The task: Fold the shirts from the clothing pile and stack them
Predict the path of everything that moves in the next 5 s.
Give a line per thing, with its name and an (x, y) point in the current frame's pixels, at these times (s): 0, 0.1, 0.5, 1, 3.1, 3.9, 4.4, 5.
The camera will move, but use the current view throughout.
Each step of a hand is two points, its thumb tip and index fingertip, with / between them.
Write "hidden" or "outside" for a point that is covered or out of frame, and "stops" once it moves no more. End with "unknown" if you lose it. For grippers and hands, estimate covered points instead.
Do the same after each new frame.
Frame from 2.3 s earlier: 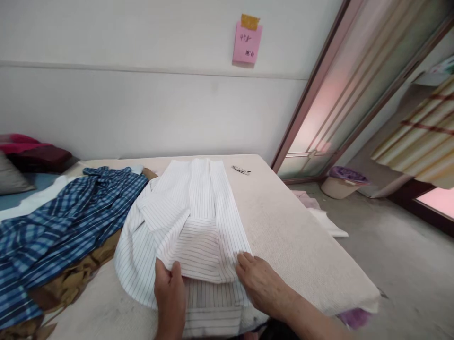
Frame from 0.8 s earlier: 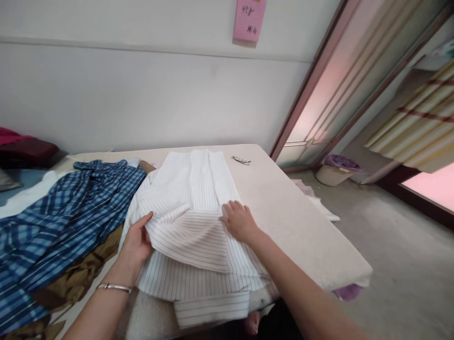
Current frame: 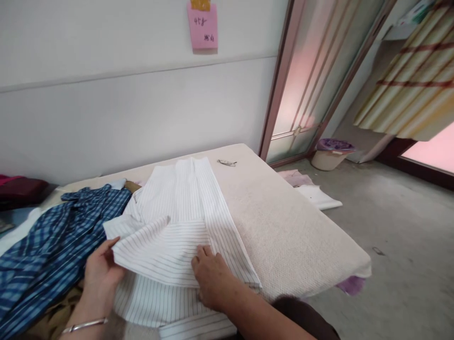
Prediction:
white pinstriped shirt: (183, 231) (182, 231) (182, 232) (181, 236) (184, 239) (181, 237) (174, 233) (169, 230)
left hand: (122, 241)/(122, 229) (121, 243)/(121, 235) (113, 248)/(114, 234) (105, 249)/(104, 241) (239, 288)/(237, 276) (233, 270)/(230, 265) (118, 260)/(107, 262) (112, 269)/(112, 265)
right hand: (198, 295)/(193, 260) (200, 289)/(194, 262) (186, 294)/(195, 268) (196, 265)/(195, 243) (212, 178)/(212, 177) (190, 189)/(196, 181) (182, 186)/(188, 184) (138, 189)/(152, 184)

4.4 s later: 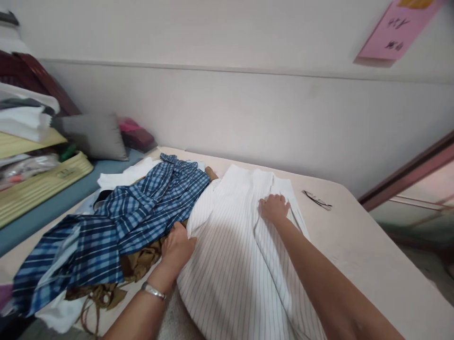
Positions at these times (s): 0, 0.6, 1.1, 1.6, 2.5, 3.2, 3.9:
white pinstriped shirt: (241, 244) (240, 238) (241, 241) (253, 240) (256, 242) (260, 255) (265, 262)
left hand: (190, 236)/(180, 230) (188, 244)/(191, 241) (195, 247)/(191, 240) (248, 315)/(250, 280) (243, 318)/(245, 293) (230, 293)/(239, 292) (242, 326)/(239, 286)
right hand: (261, 197)/(266, 197) (216, 176)/(227, 177) (225, 180)/(227, 179) (256, 192)/(257, 191) (270, 185)/(270, 187) (273, 204)/(272, 204) (389, 247)/(394, 252)

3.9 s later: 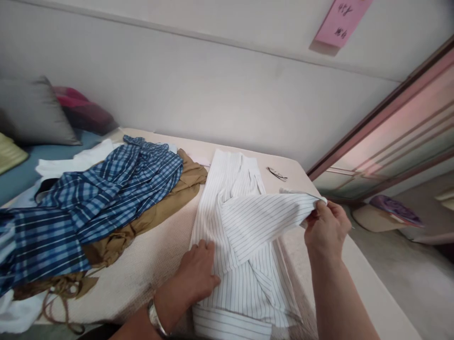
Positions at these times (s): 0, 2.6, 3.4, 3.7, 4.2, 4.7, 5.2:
white pinstriped shirt: (233, 227) (231, 216) (231, 224) (234, 221) (232, 220) (243, 221) (239, 221)
left hand: (215, 278)/(213, 250) (214, 266)/(217, 259) (215, 274)/(214, 270) (212, 267)/(208, 266) (190, 268)/(185, 268) (198, 277)/(192, 275) (193, 282)/(196, 283)
right hand: (316, 199)/(320, 202) (208, 166)/(212, 167) (230, 213)/(233, 211) (238, 216)/(234, 208) (231, 226)/(230, 215) (285, 218)/(286, 218) (265, 224)/(270, 230)

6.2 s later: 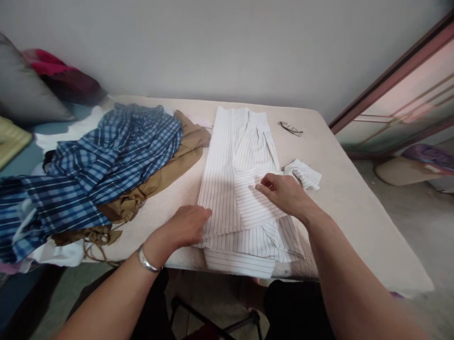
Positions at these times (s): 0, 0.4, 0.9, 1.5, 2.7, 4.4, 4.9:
white pinstriped shirt: (241, 179) (240, 186) (245, 187) (243, 187) (240, 182) (235, 180) (233, 175)
left hand: (197, 227)/(204, 225) (212, 208)/(215, 200) (231, 224)/(227, 200) (218, 224)/(218, 218) (204, 233)/(201, 232) (201, 221)/(206, 217) (202, 224)/(208, 216)
right hand: (258, 186)/(264, 190) (250, 188)/(257, 192) (282, 171)/(285, 179) (269, 176)/(274, 184) (245, 190)/(251, 196) (203, 123)/(213, 120) (213, 123)/(216, 126)

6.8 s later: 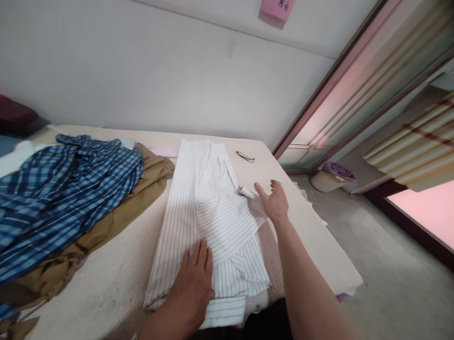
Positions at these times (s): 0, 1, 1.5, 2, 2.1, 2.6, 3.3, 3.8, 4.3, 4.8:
white pinstriped shirt: (204, 219) (206, 214) (199, 218) (205, 214) (201, 212) (199, 212) (201, 213) (203, 212) (209, 214) (207, 215)
left hand: (208, 287)/(210, 250) (205, 291)/(217, 256) (219, 277)/(212, 248) unknown

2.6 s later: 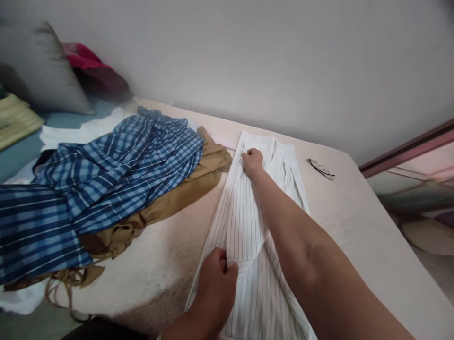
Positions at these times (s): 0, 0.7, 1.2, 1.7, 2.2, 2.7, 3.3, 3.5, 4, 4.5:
white pinstriped shirt: (254, 222) (256, 224) (264, 226) (279, 238) (266, 232) (269, 238) (282, 227) (272, 220) (290, 224) (305, 235)
left hand: (239, 262)/(236, 261) (213, 244)/(208, 245) (228, 266)/(233, 240) (243, 259)/(245, 248) (255, 258)/(262, 233) (259, 260)/(261, 236) (295, 169)/(294, 171) (293, 163)/(289, 161) unknown
right hand: (247, 153)/(246, 153) (245, 148)/(248, 149) (241, 196)/(246, 182) (357, 265)/(346, 271) (275, 247)/(277, 237) unknown

